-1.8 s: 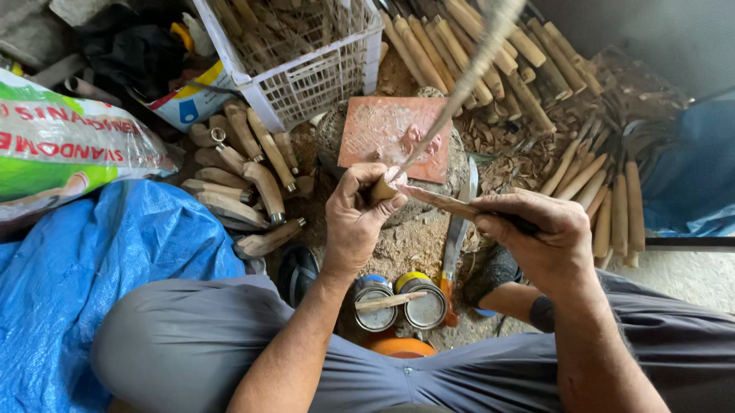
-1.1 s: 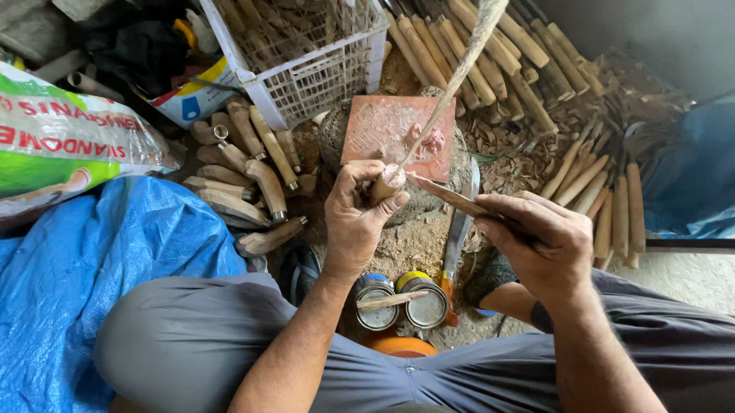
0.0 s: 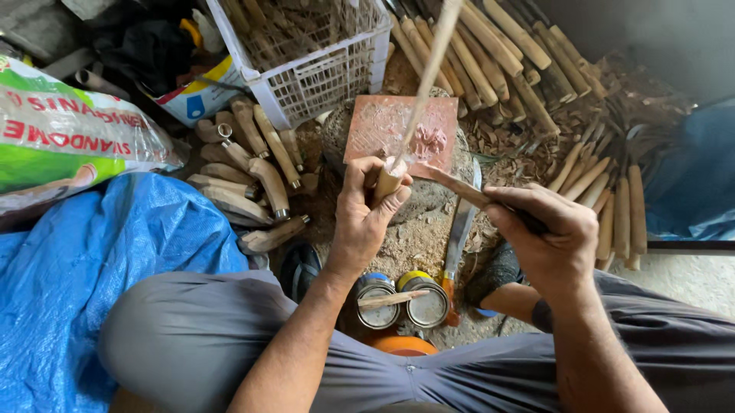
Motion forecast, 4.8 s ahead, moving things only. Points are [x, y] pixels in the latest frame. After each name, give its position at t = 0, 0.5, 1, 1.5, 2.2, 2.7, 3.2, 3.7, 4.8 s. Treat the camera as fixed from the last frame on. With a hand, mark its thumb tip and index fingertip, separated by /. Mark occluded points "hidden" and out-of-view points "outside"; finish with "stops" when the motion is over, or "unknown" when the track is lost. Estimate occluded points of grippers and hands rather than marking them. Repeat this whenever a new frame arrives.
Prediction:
broad hooked sickle with wooden handle: [395, 166] [386, 167] [393, 163] [389, 169] [372, 150] [361, 153] [358, 150] [369, 151] [383, 158]
flat putty spatula stick: [464, 190] [444, 199] [448, 195] [443, 203] [459, 178] [444, 181] [452, 159] [444, 180] [422, 198]
left hand: [408, 191]/[392, 172] [395, 187]/[402, 172] [397, 183]/[391, 156] [399, 183]/[382, 166] [380, 170]/[368, 146] [372, 165]/[366, 145] [375, 159]/[373, 149] [386, 167]/[383, 145] [392, 169]/[387, 147]
right hand: [490, 208]/[492, 190] [463, 217]/[465, 198] [470, 216]/[471, 197] [459, 219]/[462, 203] [466, 187]/[463, 175] [448, 188]/[446, 176] [461, 172]/[461, 155] [459, 199]/[458, 175] [435, 237]/[426, 205]

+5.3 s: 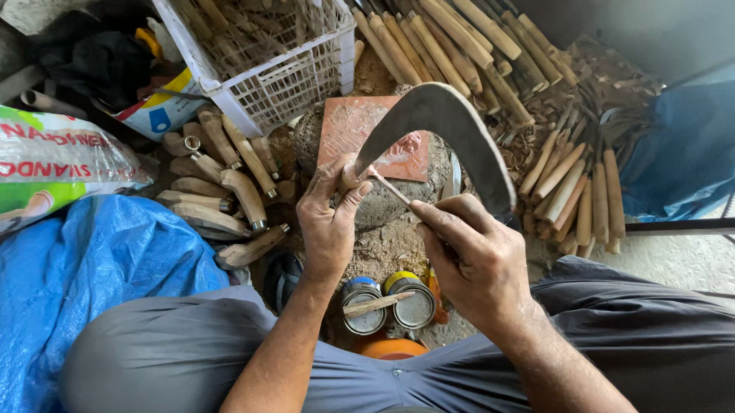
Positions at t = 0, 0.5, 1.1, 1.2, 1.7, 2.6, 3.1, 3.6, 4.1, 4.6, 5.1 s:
broad hooked sickle with wooden handle: [356, 171] [372, 175] [381, 184] [381, 183] [376, 178] [368, 173] [362, 170] [360, 167] [360, 173] [364, 173] [367, 172]
flat putty spatula stick: [403, 198] [440, 192] [443, 191] [444, 191] [439, 194] [428, 187] [414, 197] [416, 198] [405, 195] [415, 195] [420, 195]
left hand: [371, 185]/[357, 156] [378, 194]/[370, 159] [380, 201]/[382, 166] [382, 202]/[383, 167] [383, 199]/[376, 162] [380, 193]/[364, 166] [376, 192]/[352, 169] [376, 188]/[360, 165] [378, 195]/[359, 171] [376, 195]/[358, 170] [363, 194]/[357, 165]
right hand: [423, 229]/[416, 204] [475, 199]/[463, 181] [474, 195]/[466, 177] [475, 195]/[467, 176] [472, 202]/[462, 181] [450, 201]/[447, 183] [439, 216]/[429, 198] [429, 212]/[430, 187] [425, 213]/[416, 193] [439, 214]/[431, 197] [445, 213]/[440, 193]

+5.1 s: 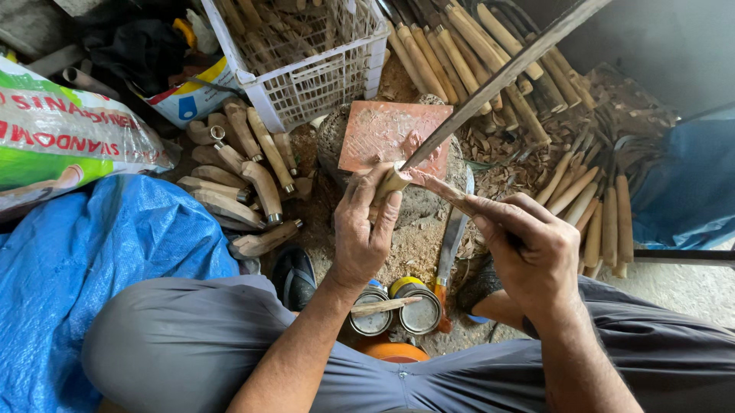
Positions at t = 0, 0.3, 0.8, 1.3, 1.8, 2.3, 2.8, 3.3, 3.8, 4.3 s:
broad hooked sickle with wooden handle: [402, 171] [406, 173] [404, 177] [395, 171] [406, 178] [413, 184] [407, 181] [409, 180] [370, 152] [346, 146]
flat putty spatula stick: [452, 196] [454, 203] [425, 215] [461, 208] [456, 204] [487, 185] [461, 202] [471, 191] [439, 186] [413, 180]
left hand: [396, 191]/[392, 163] [406, 192]/[394, 165] [407, 196]/[395, 179] [402, 195]/[388, 173] [409, 201]/[399, 178] [414, 207]/[404, 179] [411, 207]/[403, 182] [412, 209]/[407, 180] [368, 182]/[377, 158] [354, 172]/[355, 149]
right hand: [476, 216]/[472, 196] [469, 227]/[475, 203] [444, 255]/[441, 224] [508, 228]/[504, 207] [493, 219]/[494, 199] [518, 197]/[519, 179] [498, 215]/[501, 197] [508, 205]/[512, 190] [449, 194]/[449, 182] [421, 185]/[423, 177]

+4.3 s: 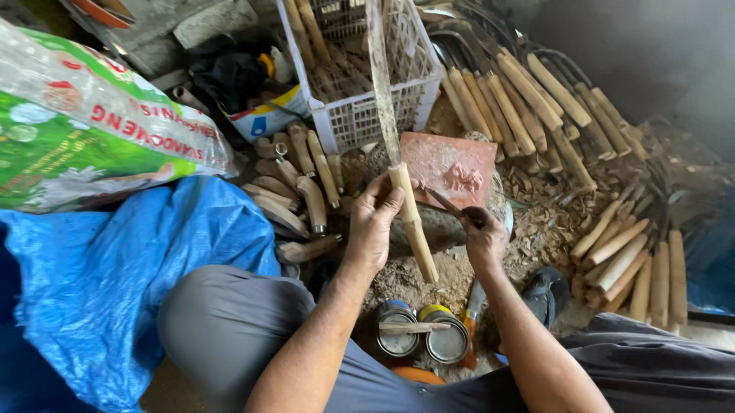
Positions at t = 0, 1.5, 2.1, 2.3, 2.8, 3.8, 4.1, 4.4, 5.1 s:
broad hooked sickle with wooden handle: [397, 166] [355, 146] outside outside outside outside outside stops
flat putty spatula stick: [451, 209] [429, 205] [453, 208] stops
left hand: [402, 189]/[404, 170] [371, 161]/[365, 144] outside outside outside outside [436, 72]/[426, 54] [452, 161]/[443, 144] [429, 177]/[421, 164]
right hand: [460, 212]/[463, 205] [404, 212]/[410, 188] [383, 219]/[384, 210] [382, 218]/[382, 209] [377, 215]/[377, 206] [387, 223]/[387, 216] [390, 216]/[396, 214] [523, 117]/[512, 120] [581, 149]/[599, 136]

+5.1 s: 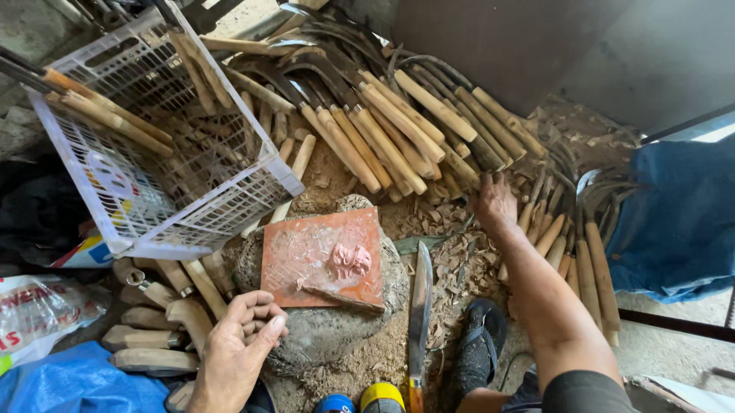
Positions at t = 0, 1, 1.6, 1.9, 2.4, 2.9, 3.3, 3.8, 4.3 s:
thin sickle with slim wooden handle: [444, 150] [351, 196] [303, 343] [284, 401] [314, 371] [286, 349] [349, 281] [428, 249] [408, 242]
left hand: [280, 322]/[272, 299] outside/[260, 387] outside outside outside outside outside/[298, 388] [325, 402]/[312, 359] [330, 384]/[320, 342]
right hand: [467, 188]/[482, 168] [372, 323]/[378, 321] outside outside outside outside [346, 411]/[355, 381] [413, 325]/[431, 308] [449, 250]/[464, 245]

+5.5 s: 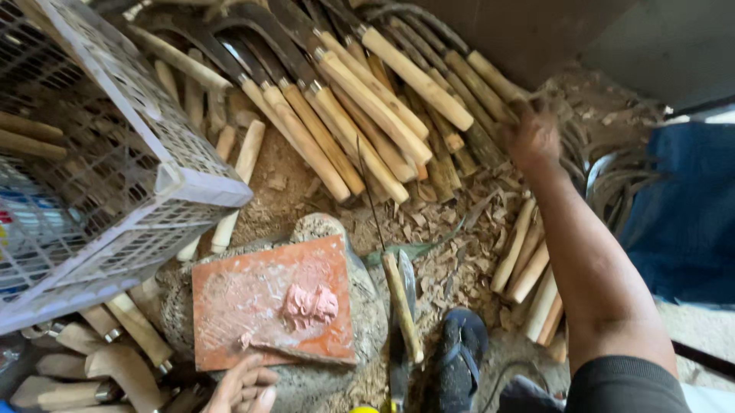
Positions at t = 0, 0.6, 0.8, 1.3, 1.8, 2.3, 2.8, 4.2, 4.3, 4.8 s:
narrow sickle with tan wooden handle: [451, 57] [451, 57] [451, 57] [451, 57] [438, 66] [434, 85] [459, 148] [372, 337] [374, 354] [353, 400]
left hand: [272, 385]/[254, 350] [280, 395]/[265, 358] [281, 402]/[267, 362] [277, 411]/[260, 369] outside/[261, 372] outside outside outside outside outside
right hand: [492, 121]/[507, 94] [433, 148]/[442, 129] [422, 165]/[431, 145] [461, 146]/[473, 110] [446, 135]/[469, 102] [464, 157]/[475, 164] [517, 249]/[506, 249] outside outside outside

